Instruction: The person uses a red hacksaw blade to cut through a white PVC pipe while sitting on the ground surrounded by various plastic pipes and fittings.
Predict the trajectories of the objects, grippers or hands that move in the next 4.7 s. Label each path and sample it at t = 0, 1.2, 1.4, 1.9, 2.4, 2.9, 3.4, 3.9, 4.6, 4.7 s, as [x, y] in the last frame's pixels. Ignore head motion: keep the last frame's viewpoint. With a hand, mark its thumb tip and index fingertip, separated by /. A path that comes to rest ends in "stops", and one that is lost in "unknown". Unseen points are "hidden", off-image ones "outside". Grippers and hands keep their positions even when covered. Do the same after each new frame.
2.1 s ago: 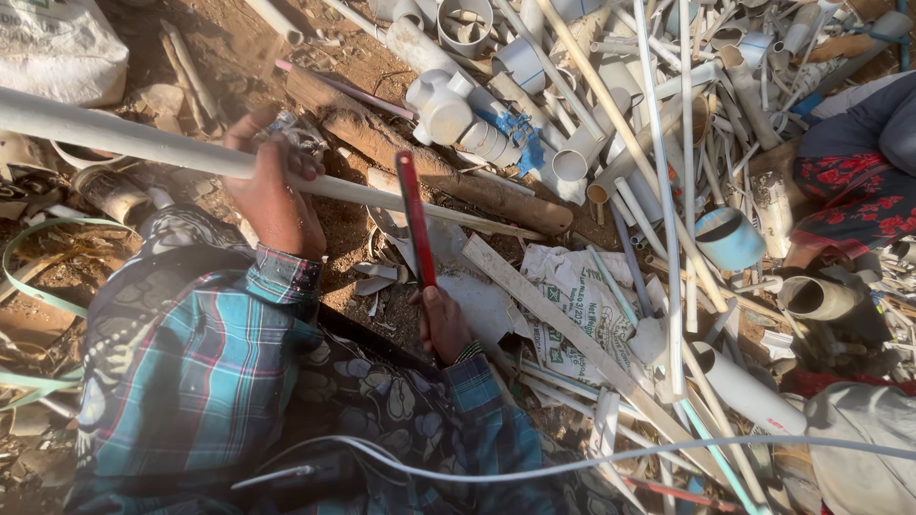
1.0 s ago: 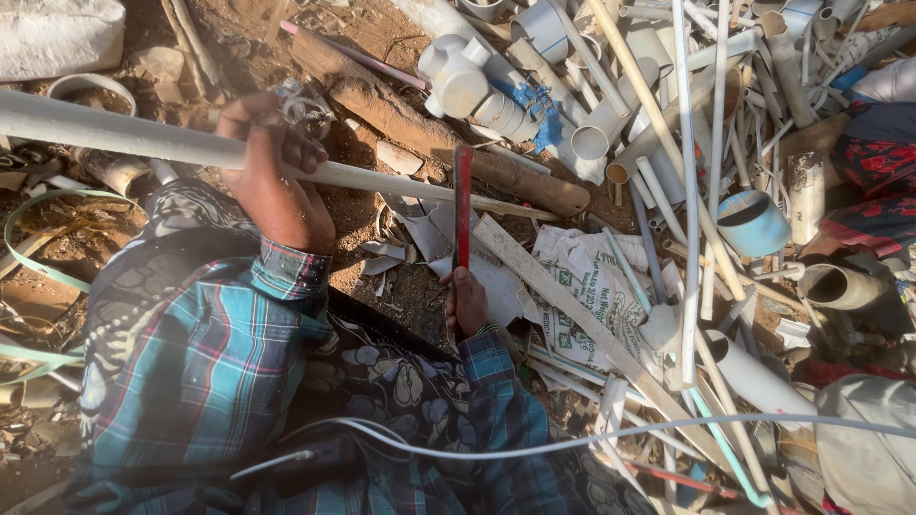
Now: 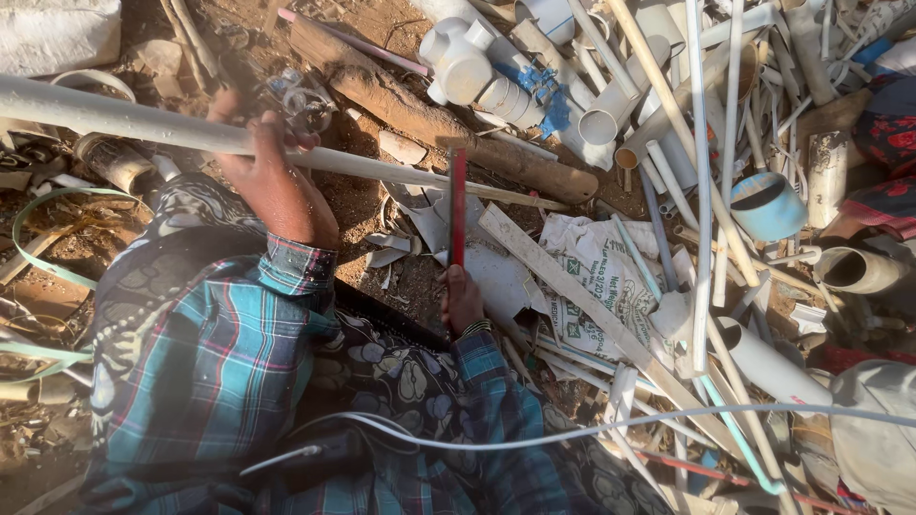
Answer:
long white PVC pipe: [341, 163] [340, 161] [341, 158] [340, 158] [340, 154] [336, 154] [337, 152] [337, 154] [348, 141] [347, 145]
red hacksaw blade: [458, 209] [465, 197] [447, 200] [452, 203] [477, 207] [483, 213] [492, 218] [503, 228] [417, 192] [444, 204]
left hand: [270, 116]/[233, 97] [300, 140]/[250, 107] [302, 141]/[250, 109] [311, 141]/[256, 108] [308, 139]/[255, 102] [306, 124]/[257, 98] [307, 123]/[262, 96] [306, 121]/[252, 90] [341, 122]/[286, 82] [331, 121]/[276, 84]
right hand: [456, 264]/[443, 283] [464, 255]/[446, 272] [446, 257]/[436, 272] [448, 259]/[434, 273] [469, 256]/[452, 269] [472, 260]/[457, 273] [482, 263]/[465, 280] [489, 264]/[474, 282] [431, 270]/[416, 276] [440, 261]/[425, 272]

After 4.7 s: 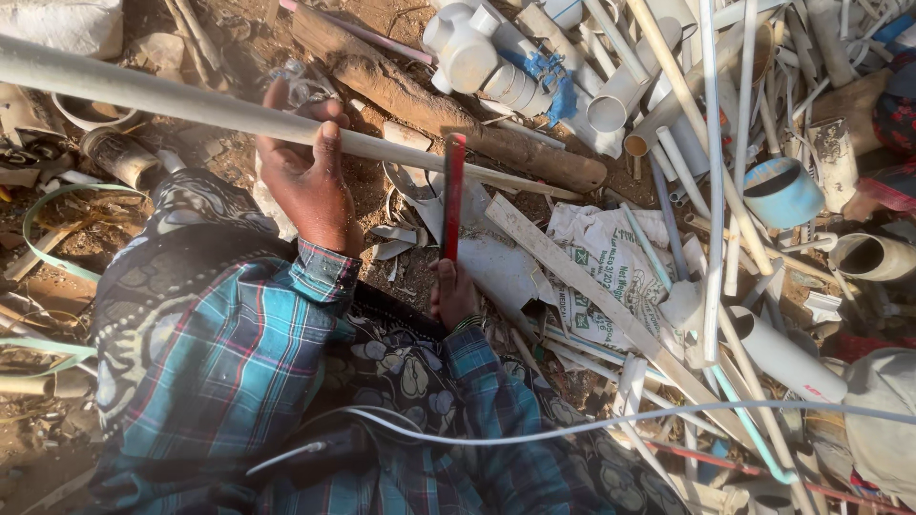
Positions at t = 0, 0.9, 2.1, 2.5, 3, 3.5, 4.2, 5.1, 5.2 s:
red hacksaw blade: [452, 200] [452, 201] [532, 244] [483, 200] [489, 200] [503, 212] [434, 178] [467, 194] [398, 194]
left hand: [335, 121]/[279, 85] [330, 122]/[283, 88] [332, 114]/[294, 91] [326, 109]/[300, 101] [317, 109]/[298, 102] [308, 113]/[274, 98] [322, 117]/[288, 101] [328, 117]/[308, 110] [329, 116]/[312, 110]
right hand: [450, 257]/[435, 268] [454, 263]/[437, 271] [520, 269]/[499, 281] [481, 252]/[463, 267] [484, 248]/[465, 264] [497, 254]/[474, 272] [446, 260]/[423, 274] [469, 255]/[443, 271] [432, 267]/[411, 280]

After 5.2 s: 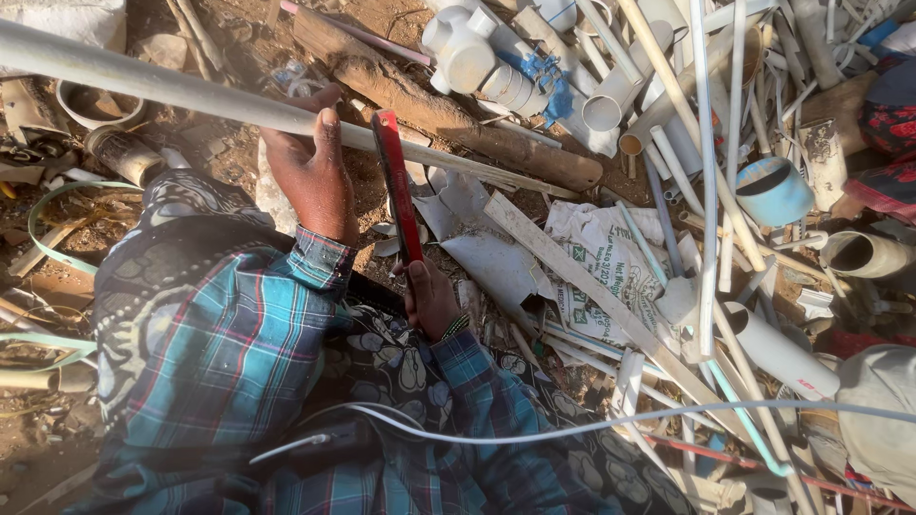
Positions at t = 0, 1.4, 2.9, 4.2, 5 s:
long white PVC pipe: [352, 136] [356, 135] [353, 130] [370, 173] [380, 157]
red hacksaw blade: [399, 189] [437, 166] [423, 171] [492, 205] [497, 210]
left hand: [328, 110]/[311, 105] [329, 112]/[307, 103] [328, 105]/[302, 94] [312, 125]/[319, 102] [252, 81]/[289, 81]
right hand: [434, 261]/[413, 275] [455, 245]/[435, 262] [428, 257]/[421, 263] [483, 254]/[461, 270] [489, 261]/[471, 280]

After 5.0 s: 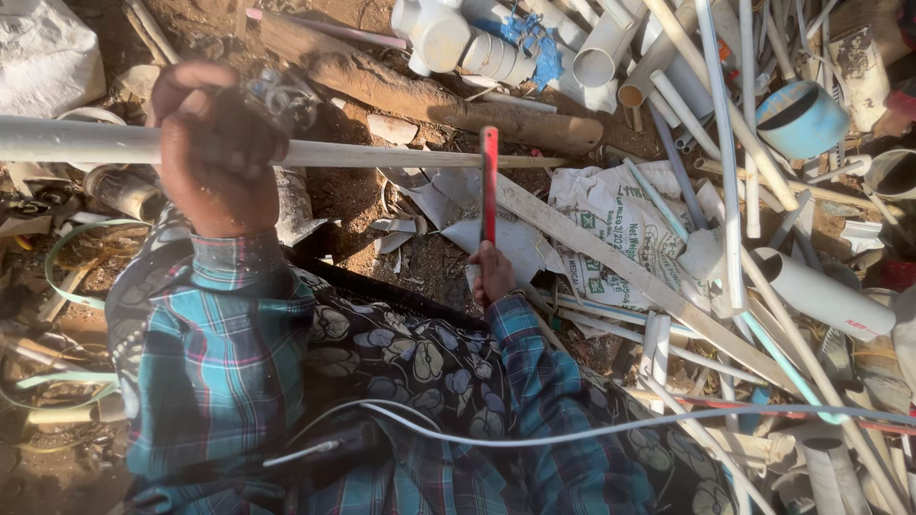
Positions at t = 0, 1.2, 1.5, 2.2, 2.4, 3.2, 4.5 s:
long white PVC pipe: [341, 156] [352, 148] [339, 149] [330, 153] [326, 155] [316, 157] [316, 161]
red hacksaw blade: [490, 187] [493, 175] [469, 153] [476, 184] [484, 180] [493, 190] [414, 180]
left hand: [191, 99]/[230, 93] [186, 96]/[229, 93] [204, 97]/[244, 96] [198, 101]/[224, 84] [210, 102]/[236, 91] [199, 103]/[221, 88] [213, 106]/[234, 91]
right hand: [487, 241]/[473, 261] [492, 232]/[474, 246] [474, 233]/[461, 237] [468, 235]/[465, 249] [480, 229]/[471, 245] [482, 232]/[481, 246] [420, 249]/[435, 247]

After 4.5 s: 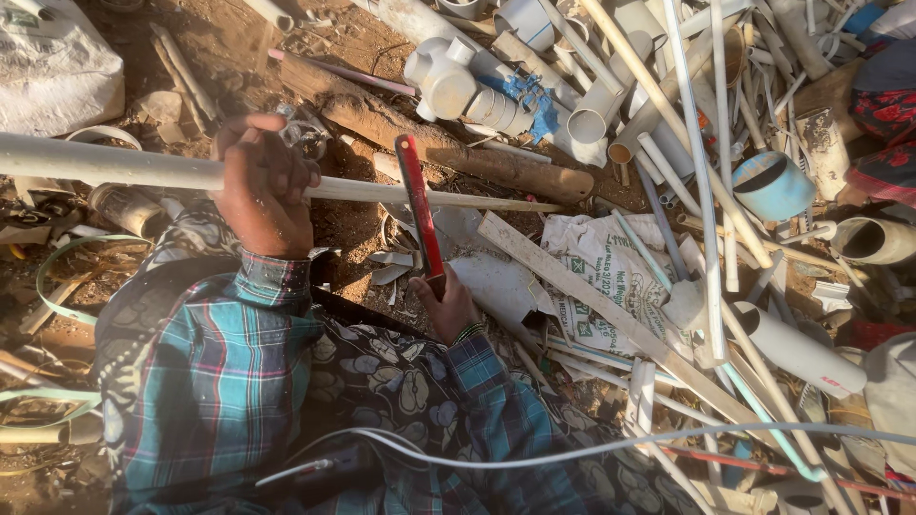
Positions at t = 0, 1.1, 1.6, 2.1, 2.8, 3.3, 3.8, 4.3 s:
red hacksaw blade: [421, 212] [498, 216] [516, 224] [531, 218] [504, 176] [423, 188] [434, 186] [427, 172]
left hand: [252, 136]/[272, 124] [278, 150]/[308, 143] [293, 149]/[322, 156] [312, 165]/[342, 174] [159, 123]/[219, 125] [228, 121]/[267, 126] [249, 132]/[287, 129] [260, 149]/[299, 154]
right hand: [423, 277]/[437, 277] [486, 261]/[488, 276] [503, 258]/[504, 280] [515, 251]/[517, 267] [504, 245]/[492, 254] [461, 264]/[445, 282] [461, 267]/[449, 283] [459, 254]/[445, 269]

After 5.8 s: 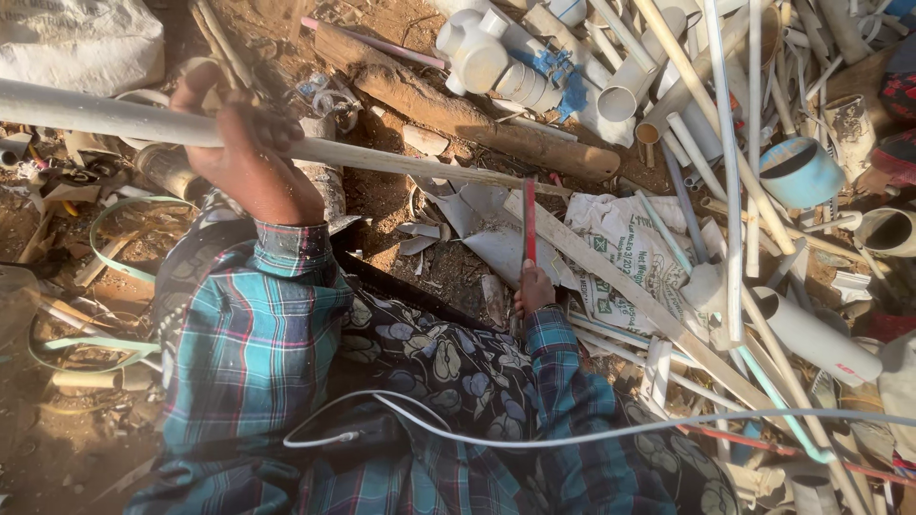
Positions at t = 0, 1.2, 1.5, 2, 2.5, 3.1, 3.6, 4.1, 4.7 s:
long white PVC pipe: [348, 156] [361, 178] [371, 180] [365, 185] [366, 183] [352, 191] [362, 192] [362, 196] [388, 190]
red hacksaw blade: [530, 223] [503, 219] [422, 220] [405, 230] [427, 220] [504, 218] [526, 218] [530, 220] [533, 214]
left hand: [239, 90]/[211, 66] [151, 143]/[145, 124] [150, 137]/[142, 121] [129, 146]/[121, 120] [132, 141]/[125, 121] [140, 146]/[133, 125] [157, 143]/[165, 136] [168, 154]/[171, 137] [272, 159]/[283, 118]
right hand: [529, 257]/[519, 275] [499, 264]/[499, 272] [453, 288]/[458, 281] [446, 291]/[453, 290] [451, 286]/[457, 285] [493, 256]/[505, 265] [504, 255]/[512, 265] [516, 256]/[518, 270] [512, 247]/[509, 260]

